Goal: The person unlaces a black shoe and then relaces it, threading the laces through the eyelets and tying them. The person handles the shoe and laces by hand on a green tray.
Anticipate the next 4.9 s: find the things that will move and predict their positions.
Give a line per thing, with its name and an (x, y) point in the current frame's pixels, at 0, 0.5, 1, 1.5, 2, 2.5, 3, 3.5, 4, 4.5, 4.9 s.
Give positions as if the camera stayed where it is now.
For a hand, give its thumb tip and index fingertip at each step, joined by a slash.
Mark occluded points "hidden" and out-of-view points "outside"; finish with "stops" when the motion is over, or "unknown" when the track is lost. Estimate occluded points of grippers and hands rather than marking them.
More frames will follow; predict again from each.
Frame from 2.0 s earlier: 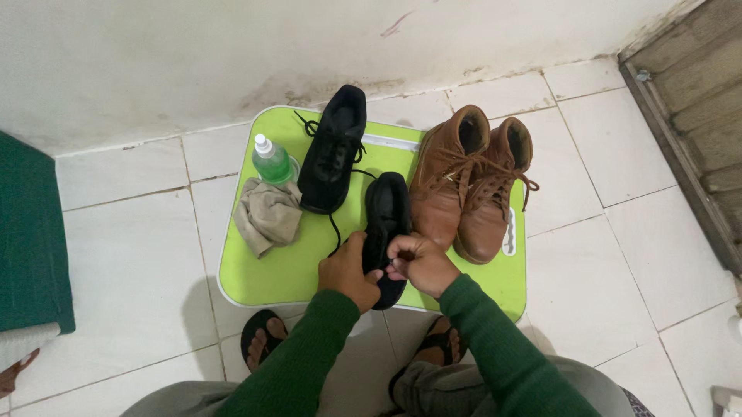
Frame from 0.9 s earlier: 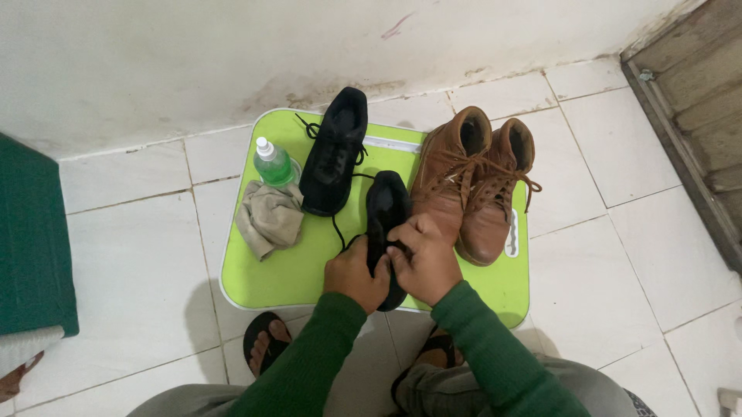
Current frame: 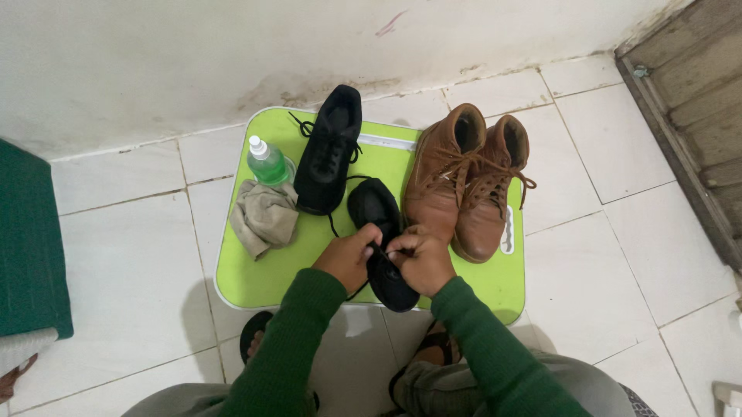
black shoelace: (381, 251) (398, 257) (385, 253) (386, 255) (421, 243) (391, 257) (384, 249) (384, 247) (428, 236) (422, 239) (412, 260)
left hand: (370, 252)/(375, 242) (362, 262)/(379, 245) (368, 272)/(377, 253) (367, 259)/(380, 251) (348, 256)/(369, 240) (363, 248)/(375, 236) (366, 248)/(376, 239) (363, 254)/(382, 245) (342, 249)/(364, 237) (353, 243)/(364, 228) (363, 235)/(362, 236)
right hand: (393, 256)/(390, 251) (411, 254)/(412, 252) (397, 259)/(391, 245) (398, 257)/(392, 255) (462, 231)/(459, 226) (420, 249)/(415, 239) (398, 258)/(392, 252) (396, 255)/(392, 252) (473, 219)/(468, 214) (451, 223)/(452, 220) (444, 211)/(443, 199)

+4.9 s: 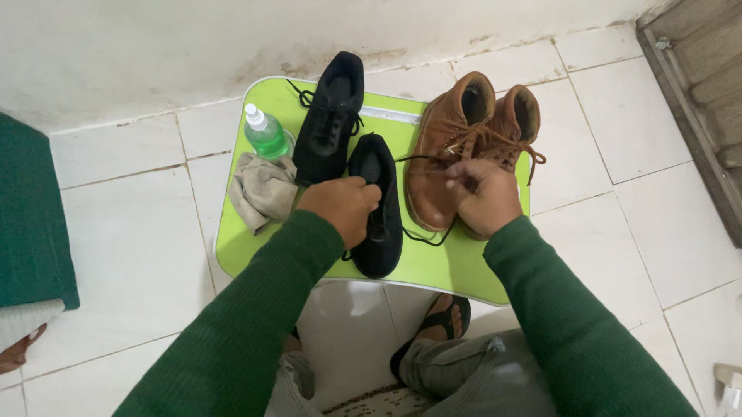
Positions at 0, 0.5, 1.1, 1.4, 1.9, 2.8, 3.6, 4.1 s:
black shoe: (376, 207) (387, 202) (388, 200) (388, 199) (387, 205) (384, 194) (380, 208) (379, 199)
black shoelace: (417, 233) (402, 217) (402, 213) (401, 212) (378, 231) (398, 216) (354, 231) (393, 216)
left hand: (367, 207)/(367, 208) (377, 232)/(378, 223) (383, 236)/(379, 232) (386, 229)/(385, 223) (361, 228)/(368, 224) (384, 234)/(392, 226) (333, 229)/(345, 227) (380, 236)/(385, 229)
right hand: (453, 183)/(451, 171) (415, 219)/(396, 201) (413, 209)/(407, 204) (403, 212)/(409, 209) (408, 211)/(415, 205) (400, 217)/(402, 212) stops

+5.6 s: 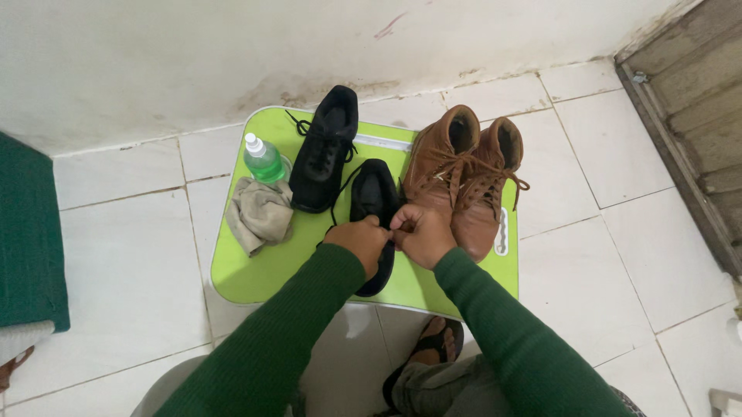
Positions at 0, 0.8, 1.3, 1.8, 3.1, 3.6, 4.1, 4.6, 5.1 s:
black shoe: (374, 215) (376, 213) (372, 227) (373, 229) (372, 230) (375, 232) (378, 232) (381, 232) (372, 231)
black shoelace: (340, 214) (339, 218) (340, 233) (339, 233) (335, 240) (362, 259) (375, 247) (380, 242) (378, 249)
left hand: (370, 254)/(379, 245) (372, 253)/(378, 240) (333, 201)/(337, 198) (326, 202)/(329, 200) (314, 254)/(305, 250) (359, 268)/(350, 253) (357, 248)/(361, 238) (363, 239)/(375, 223) (361, 232)/(350, 223)
right hand: (391, 235)/(394, 231) (390, 235)/(393, 231) (393, 235)/(397, 231) (394, 235)/(397, 228) (401, 258)/(404, 260) (400, 283)/(384, 278) (391, 252)/(385, 238) (387, 250)/(388, 247) (394, 252)/(394, 250)

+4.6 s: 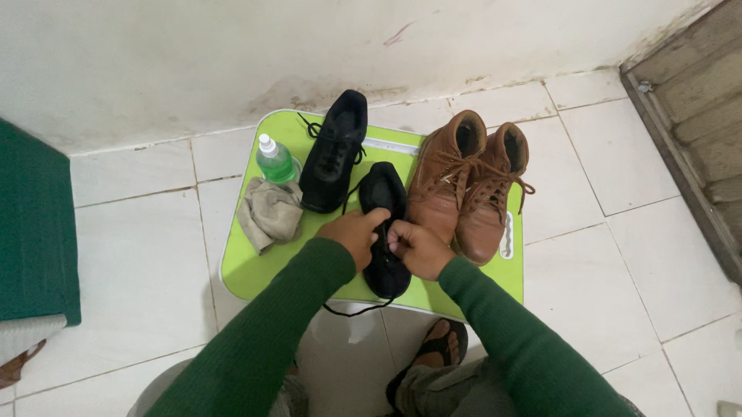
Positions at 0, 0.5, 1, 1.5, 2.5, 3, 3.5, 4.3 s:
black shoelace: (385, 241) (383, 248) (378, 238) (380, 238) (378, 239) (414, 225) (387, 234) (418, 216)
left hand: (369, 237)/(381, 222) (367, 231)/(356, 222) (375, 229)/(367, 224) (370, 231)/(365, 225) (369, 227)/(366, 224) (365, 227)/(363, 224) (368, 224)/(366, 223) (362, 227)/(359, 222)
right hand: (392, 249)/(393, 245) (399, 250)/(399, 249) (388, 244)/(386, 230) (396, 242)/(392, 240) (385, 247)/(378, 241) (443, 207)/(441, 206) (389, 247)/(376, 235) (445, 204)/(444, 202)

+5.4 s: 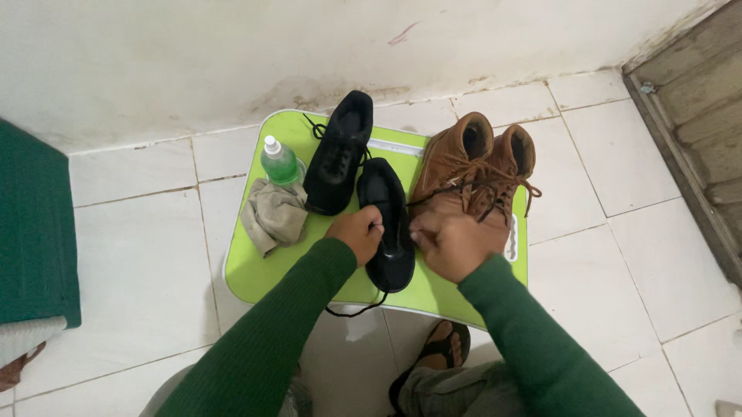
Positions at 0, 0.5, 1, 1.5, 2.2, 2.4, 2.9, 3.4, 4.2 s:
black shoelace: (429, 203) (412, 224) (411, 225) (416, 228) (393, 243) (395, 241) (427, 225) (399, 238) (437, 215)
left hand: (380, 228)/(377, 225) (383, 244)/(387, 239) (373, 246)/(385, 239) (369, 247)/(383, 240) (378, 244)/(383, 239) (382, 245)/(386, 240) (375, 250)/(378, 251) (383, 247)/(382, 242) (377, 250)/(380, 249)
right hand: (417, 236)/(414, 229) (399, 251)/(395, 250) (404, 243)/(403, 240) (417, 231)/(419, 231) (404, 252)/(390, 244) (406, 255)/(394, 249) (437, 222)/(433, 222) (408, 255)/(395, 243) (465, 204)/(466, 201)

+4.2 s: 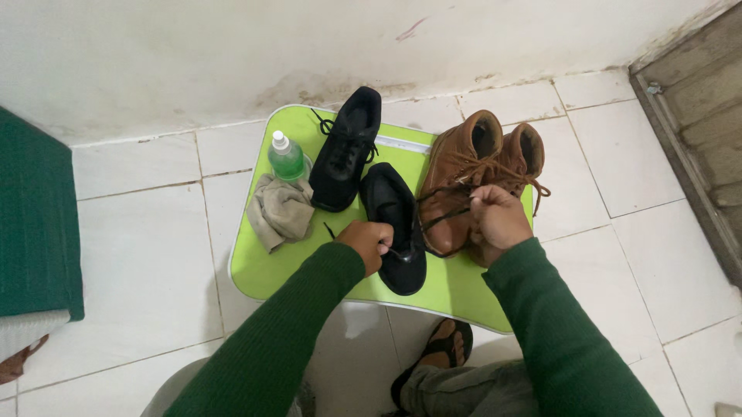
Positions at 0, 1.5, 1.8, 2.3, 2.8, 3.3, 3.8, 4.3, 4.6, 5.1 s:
black shoelace: (444, 215) (446, 213) (459, 208) (431, 202) (409, 181) (440, 202) (439, 201) (434, 199) (400, 214) (423, 201)
left hand: (383, 249)/(386, 248) (386, 247)/(389, 244) (385, 246)/(386, 246) (404, 244)/(401, 215) (381, 196)/(381, 187) (397, 237)/(391, 229) (406, 237)/(403, 231) (387, 207)/(385, 210) (355, 169)/(354, 163) (399, 257)/(401, 248)
right hand: (472, 204)/(473, 201) (477, 195)/(474, 195) (511, 183)/(510, 182) (460, 192)/(456, 192) (437, 200)/(425, 177) (456, 250)/(457, 243) (413, 246)/(425, 245) (416, 246)/(424, 234) (414, 248)/(423, 237) (414, 246)/(416, 240)

